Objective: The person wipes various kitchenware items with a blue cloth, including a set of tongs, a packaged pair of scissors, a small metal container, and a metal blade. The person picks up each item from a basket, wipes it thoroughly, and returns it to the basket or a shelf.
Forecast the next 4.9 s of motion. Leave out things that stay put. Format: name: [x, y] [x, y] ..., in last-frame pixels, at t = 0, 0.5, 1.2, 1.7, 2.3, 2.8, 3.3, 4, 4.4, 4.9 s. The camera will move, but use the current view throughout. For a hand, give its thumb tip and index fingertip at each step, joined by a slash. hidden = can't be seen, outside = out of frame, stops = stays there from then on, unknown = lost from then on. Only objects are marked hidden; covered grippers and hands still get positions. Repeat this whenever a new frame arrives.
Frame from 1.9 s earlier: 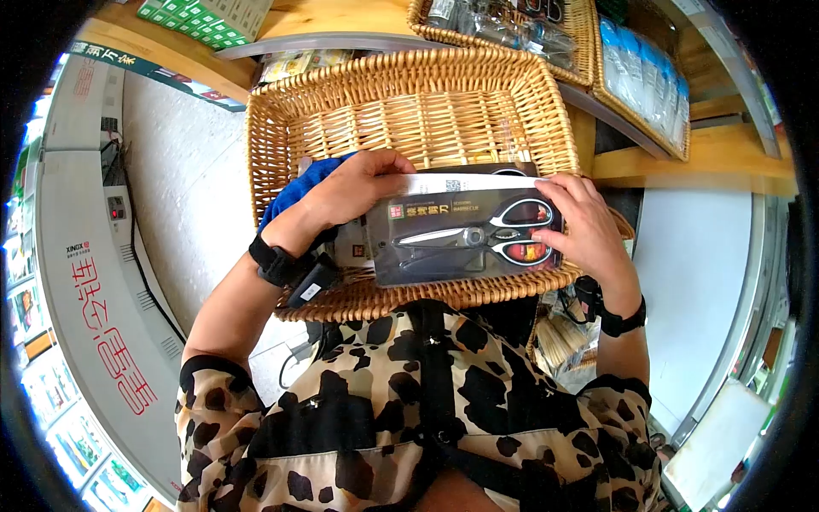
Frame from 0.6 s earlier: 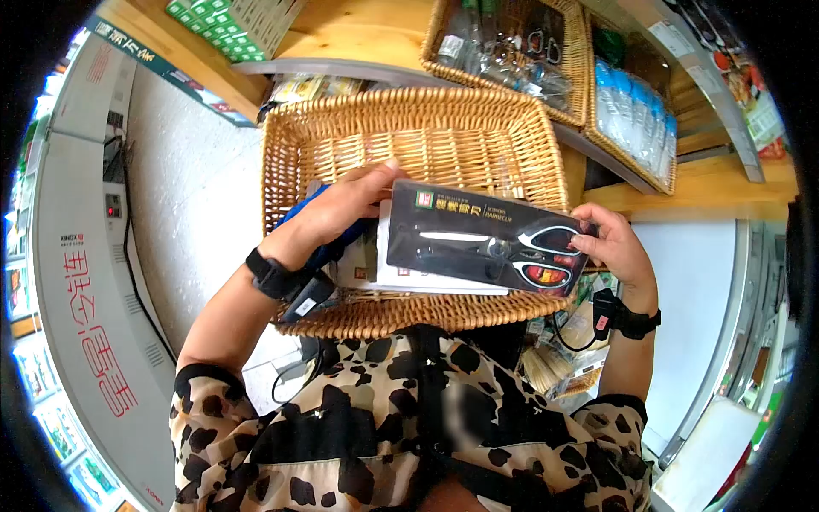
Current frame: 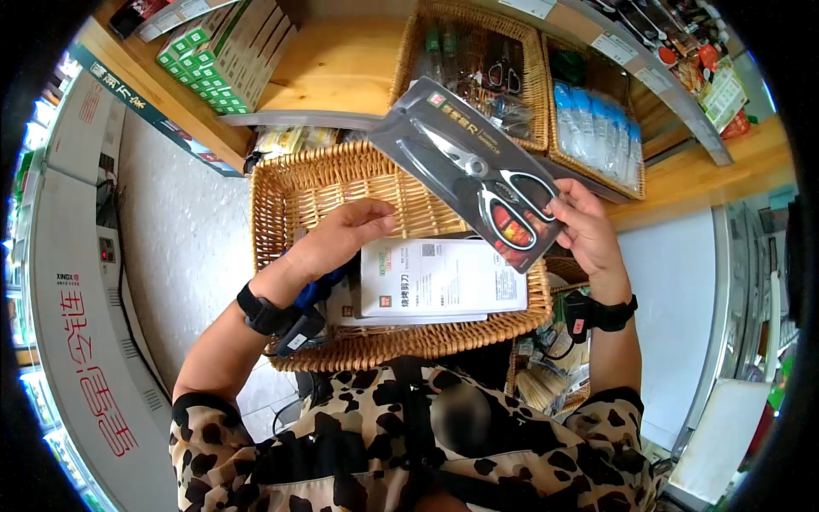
packaged scissors on a dark card: [471, 173] [428, 174] [522, 72] [515, 60] [509, 67] stops
packaged scissors on a dark card: [443, 278] [443, 278] [443, 278] [443, 278] [443, 278] [443, 278] [443, 282] [454, 217] [361, 248] [351, 246]
left hand: [392, 221]/[393, 214] [387, 185]/[404, 181] [361, 233]/[370, 228] [355, 235]/[365, 227] [356, 236]/[364, 225] [359, 238]/[366, 227] [364, 256]/[374, 242] [317, 235]/[329, 227] [317, 225]/[339, 222] [309, 238]/[323, 221]
right hand: [554, 197]/[547, 192] [524, 202]/[507, 199] [560, 101]/[550, 94] [538, 76]/[538, 74] [528, 82]/[532, 81] [533, 86]/[533, 86] [506, 239]/[494, 221] [535, 215]/[531, 209] [395, 314]/[391, 297] [409, 274]/[398, 255]

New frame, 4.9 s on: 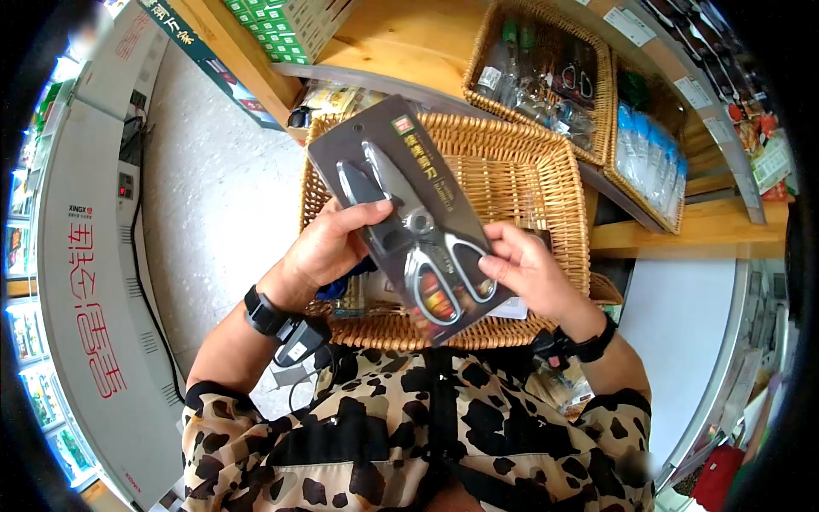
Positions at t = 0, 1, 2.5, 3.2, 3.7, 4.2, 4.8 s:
packaged scissors on a dark card: [409, 220] [252, 220] [434, 178] [412, 99] [481, 162] [456, 144] [471, 172]
blue cloth: [346, 278] [339, 245] [615, 185] [448, 234] [576, 209] [546, 240] [544, 221]
left hand: [386, 204]/[401, 188] [218, 247]/[223, 231] [421, 218]/[438, 181] [399, 147]/[413, 130] [469, 207]/[473, 172] [438, 167]/[414, 100] [470, 214]/[495, 208]
right hand: [481, 263]/[469, 240] [361, 240]/[347, 230] [649, 160]/[614, 130] [424, 284]/[425, 227] [540, 175]/[542, 158] [498, 229]/[503, 213] [463, 264]/[463, 196]

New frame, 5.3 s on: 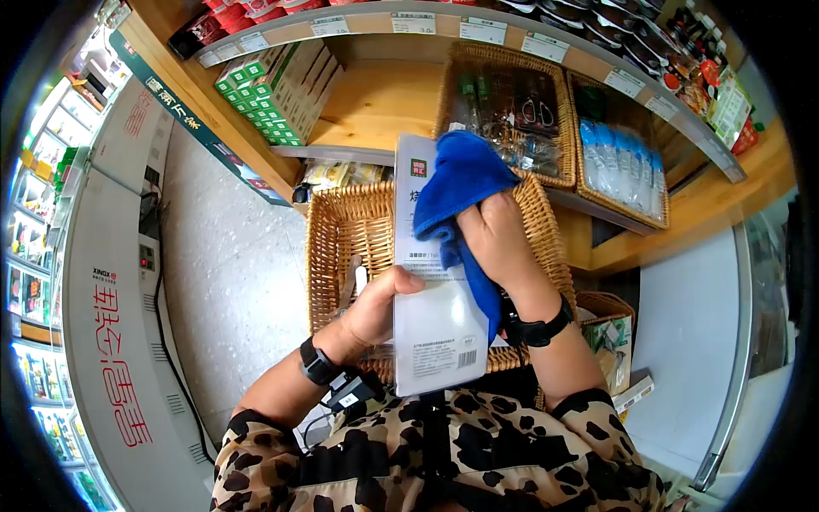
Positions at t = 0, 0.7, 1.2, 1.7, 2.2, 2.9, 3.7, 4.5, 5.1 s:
packaged scissors on a dark card: [439, 269] [388, 211] [380, 194] [375, 200] [363, 210] [362, 217] [378, 214] [415, 194] [546, 114]
blue cloth: [463, 198] [466, 267] [474, 249] [468, 237] [492, 270] [455, 321] [452, 315] stops
left hand: [418, 280]/[451, 263] [381, 228]/[405, 216] [388, 220]/[412, 212] [380, 219]/[407, 210] [363, 221]/[382, 212] [359, 237]/[368, 222] [395, 220]/[415, 226] [400, 225]/[408, 207] [347, 259]/[354, 250]
right hand: [449, 198]/[448, 172] [433, 272]/[437, 250] [425, 276]/[428, 241] [439, 259]/[434, 224] [475, 250]/[468, 235] [453, 309]/[451, 278] [429, 286]/[431, 252] [485, 217]/[469, 213] [576, 124]/[571, 128]

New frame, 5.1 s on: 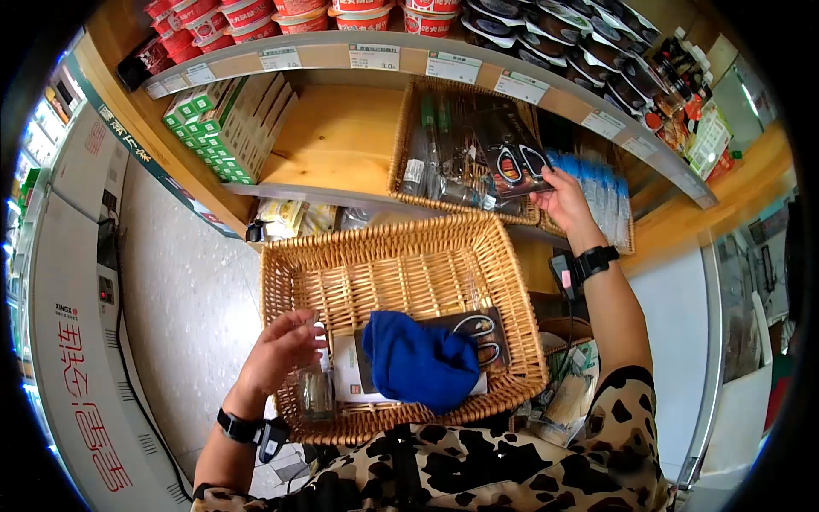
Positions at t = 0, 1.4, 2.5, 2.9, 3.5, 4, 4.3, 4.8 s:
packaged scissors on a dark card: [512, 152] [503, 136] stops
packaged scissors on a dark card: [454, 343] [454, 343] [454, 343] [454, 343] [454, 343] [425, 355] [442, 344] [434, 341]
blue cloth: [418, 360] [418, 360] [418, 360] [403, 357] [541, 312] [489, 336] [416, 335] [461, 318]
left hand: [304, 328]/[311, 315] [312, 334]/[317, 324] [314, 341]/[319, 333] [335, 340]/[337, 344] [353, 344]/[349, 330] [379, 349]/[385, 337] [387, 335]/[420, 333] [417, 348]/[430, 339]
right hand: [545, 165]/[539, 169] [519, 157]/[522, 155] [520, 182]/[514, 172] [434, 390]/[412, 353] [555, 332]/[556, 296] [497, 355]/[503, 340] [430, 394]/[434, 356] [469, 348]/[471, 321]

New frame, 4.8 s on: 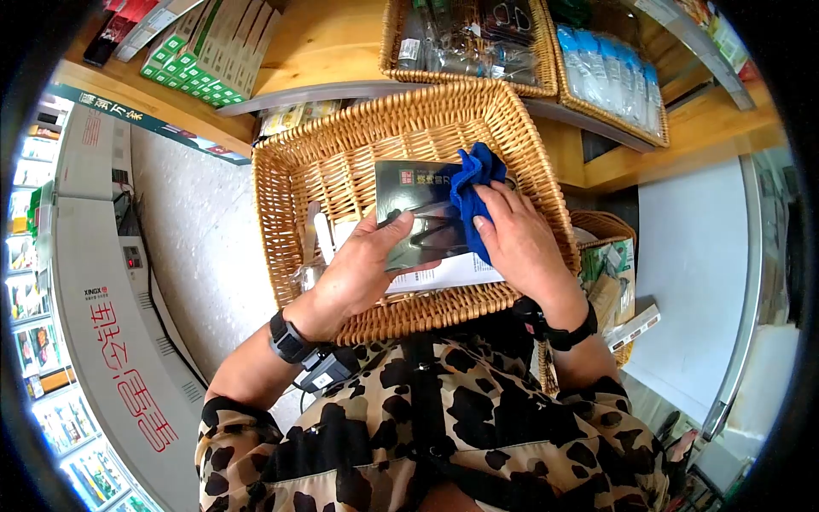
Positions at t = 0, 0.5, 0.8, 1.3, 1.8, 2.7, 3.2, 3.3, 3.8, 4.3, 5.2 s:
packaged scissors on a dark card: [442, 214] [419, 197] [415, 207] [445, 123] [365, 108] [372, 138] [401, 124] [408, 126] [439, 200] [448, 199] [429, 124]
blue cloth: [479, 195] [545, 198] [508, 219] [491, 223] [458, 235] [471, 201] [399, 213] [394, 194] [375, 128] [523, 123] [468, 237]
left hand: [412, 213]/[431, 205] [329, 196]/[354, 183] [351, 205]/[383, 184] [415, 200]/[440, 203] [339, 151]/[370, 152] [322, 170]/[355, 172] [324, 163]/[384, 160] [330, 164]/[377, 148] [407, 240]/[425, 202] [405, 236]/[427, 187] [352, 172]/[335, 125]
right hand: [483, 219]/[484, 187] [558, 195]/[555, 171] [489, 232]/[479, 170] [488, 170]/[481, 122] [448, 198]/[454, 159] [462, 193]/[467, 135] [395, 261]/[357, 229] [410, 229]/[363, 202] [414, 172]/[359, 134] [524, 64]/[507, 56] [452, 193]/[451, 147]

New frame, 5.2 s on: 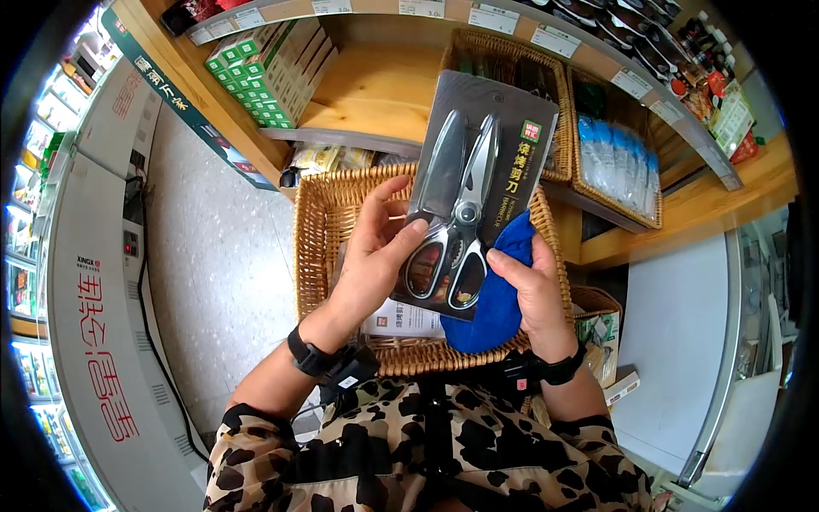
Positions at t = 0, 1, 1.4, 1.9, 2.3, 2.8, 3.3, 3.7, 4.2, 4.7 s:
packaged scissors on a dark card: [473, 196] [440, 224] [440, 240] [383, 194] [357, 195] [384, 197] [459, 202] [465, 203] [564, 129] [548, 93]
blue cloth: [496, 292] [439, 243] [480, 236] [442, 297] [444, 313] stops
left hand: [422, 225]/[409, 182] [400, 235]/[440, 239] [428, 280]/[451, 260] [374, 215]/[401, 198] [347, 200]/[373, 189] [378, 195]/[409, 188] [417, 232]/[416, 215] [437, 249]/[420, 201] [423, 272]/[423, 229] [423, 273]/[427, 244]
right hand: [493, 256]/[494, 219] [415, 272]/[418, 207] [471, 189]/[485, 142] [437, 275]/[459, 228] [435, 305]/[449, 277] [402, 310]/[422, 234] [518, 241]/[489, 226] [522, 247]/[499, 232] [593, 157]/[584, 152] [569, 105]/[568, 106]

